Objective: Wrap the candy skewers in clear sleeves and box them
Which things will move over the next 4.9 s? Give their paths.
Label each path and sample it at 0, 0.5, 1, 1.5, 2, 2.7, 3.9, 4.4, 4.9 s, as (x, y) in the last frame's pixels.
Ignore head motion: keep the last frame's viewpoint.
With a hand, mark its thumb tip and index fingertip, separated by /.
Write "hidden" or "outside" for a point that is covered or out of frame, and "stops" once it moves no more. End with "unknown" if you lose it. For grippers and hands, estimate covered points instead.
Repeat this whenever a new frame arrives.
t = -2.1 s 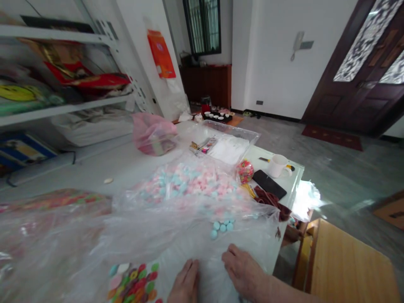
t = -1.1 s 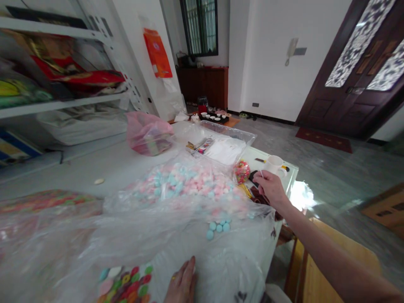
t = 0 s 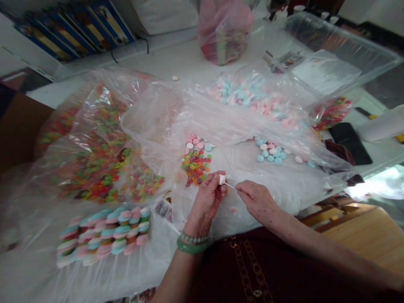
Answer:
white stick candy skewer: (230, 186) (231, 185) (232, 186) (230, 181) (234, 182) (238, 181) (235, 193) (251, 173) (270, 167)
pink and white marshmallow: (222, 179) (223, 179) (226, 181) (227, 178) (231, 180) (236, 181) (235, 193) (252, 175) (272, 168)
left hand: (221, 176)/(224, 174) (221, 175)/(225, 174) (227, 178)/(230, 177) (226, 178)/(229, 175) (215, 184)/(215, 175) (223, 193)/(223, 191) (224, 184)/(222, 185) (238, 164)/(239, 163) (243, 162)/(247, 161)
right hand: (239, 191)/(235, 196) (239, 190)/(234, 195) (239, 190)/(236, 198) (234, 186)/(231, 192) (239, 183)/(237, 190) (243, 185)/(242, 190) (244, 196)/(239, 200) (256, 181)/(254, 185) (274, 175)/(273, 179)

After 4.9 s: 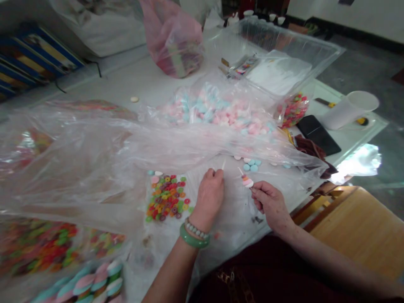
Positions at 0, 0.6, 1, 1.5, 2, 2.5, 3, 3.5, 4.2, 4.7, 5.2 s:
white stick candy skewer: (247, 181) (230, 194) (230, 194) (229, 195) (209, 217) (209, 217) (212, 218) (217, 205) (217, 204) (216, 207) (211, 221)
pink and white marshmallow: (249, 183) (232, 195) (231, 196) (231, 195) (211, 218) (211, 217) (213, 218) (220, 206) (220, 205) (219, 208) (216, 222)
blue marshmallow: hidden (203, 190) (199, 196) (193, 203) (186, 212) (191, 213) (202, 207) (211, 201) (211, 202) (210, 205) (204, 220)
left hand: (219, 181)/(224, 178) (200, 197)/(200, 190) (209, 193)/(211, 183) (208, 195)/(211, 183) (185, 212)/(188, 203) (190, 211)/(196, 204) (202, 216)/(207, 208) (186, 224)/(188, 214) (199, 216)/(201, 211) (194, 217)/(199, 215) (193, 219)/(196, 220)
right hand: (252, 191)/(252, 194) (238, 202)/(238, 206) (238, 202)/(237, 206) (238, 202)/(237, 207) (220, 220)/(216, 224) (219, 221)/(216, 224) (219, 218)/(220, 226) (223, 211)/(223, 215) (225, 209)/(225, 213) (224, 211)/(225, 216) (223, 224)/(221, 229)

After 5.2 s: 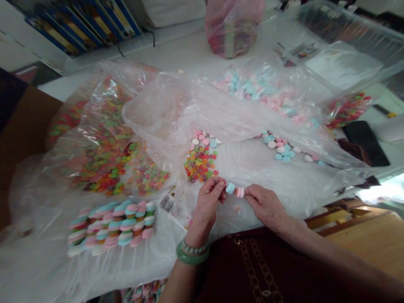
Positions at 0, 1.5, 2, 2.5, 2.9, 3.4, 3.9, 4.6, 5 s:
white stick candy skewer: (236, 191) (228, 189) (234, 187) (244, 174) (255, 167) (252, 170) (252, 170) (235, 192) (232, 191)
pink and white marshmallow: (241, 193) (231, 191) (236, 188) (248, 177) (258, 172) (255, 174) (255, 174) (241, 195) (237, 194)
blue marshmallow: (230, 189) (223, 186) (231, 185) (241, 172) (252, 165) (250, 166) (250, 166) (231, 190) (229, 189)
white-topped marshmallow: hidden hidden hidden hidden (238, 177) (238, 177) (228, 178) (213, 179) (214, 181)
left hand: (225, 182)/(225, 185) (221, 178)/(223, 177) (229, 178)/(231, 178) unknown
right hand: (248, 196)/(244, 200) (239, 194)/(237, 201) (239, 191)/(238, 199) (252, 182)/(252, 188) (261, 179)/(261, 183) (258, 181)/(258, 183) (258, 180)/(257, 184) (249, 197)/(246, 202) (245, 198)/(244, 204)

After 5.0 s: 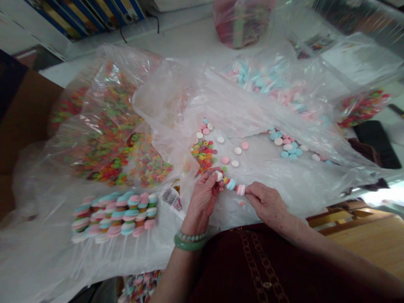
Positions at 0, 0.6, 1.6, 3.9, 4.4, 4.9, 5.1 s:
white stick candy skewer: (235, 187) (234, 187) (225, 190) hidden hidden (144, 226) (144, 226)
pink and white marshmallow: (241, 189) (240, 190) (225, 210) hidden hidden hidden hidden
blue marshmallow: (232, 184) (232, 184) (214, 200) hidden hidden hidden hidden
white-topped marshmallow: (218, 176) (226, 176) (201, 190) hidden hidden hidden hidden
left hand: (219, 173)/(220, 170) (225, 176)/(230, 176) (229, 230)/(234, 229) unknown
right hand: (248, 194)/(247, 200) (246, 192)/(244, 200) (236, 221)/(230, 210) (316, 152)/(315, 150) (309, 144)/(297, 141) (254, 197)/(255, 195) (240, 211)/(237, 198)

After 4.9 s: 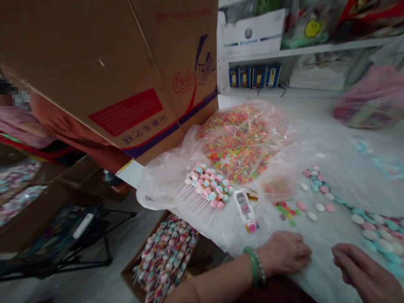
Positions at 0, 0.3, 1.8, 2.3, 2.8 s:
dark maroon cloth: hidden hidden outside outside (343, 247)
left hand: (311, 262)/(303, 259) (302, 256)/(300, 255) unknown
right hand: (336, 254)/(332, 255) (313, 253)/(308, 241) outside outside (367, 259)/(378, 238)

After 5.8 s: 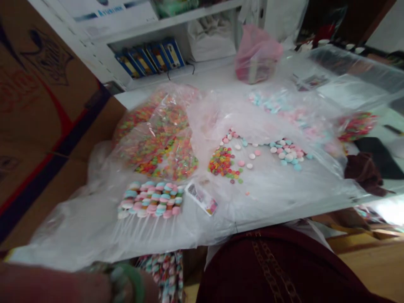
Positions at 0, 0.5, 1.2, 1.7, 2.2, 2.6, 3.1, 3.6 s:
large translucent plastic bag: (246, 130) (246, 130) (245, 138) (244, 140) (241, 145) (235, 143) stops
clear printed sleeve: (201, 198) (193, 192) (198, 197) (200, 197) (201, 200) (205, 206) (206, 206) (202, 212)
gold twist ties: hidden hidden (204, 186) (204, 186) (204, 186) (207, 198) (212, 198) hidden

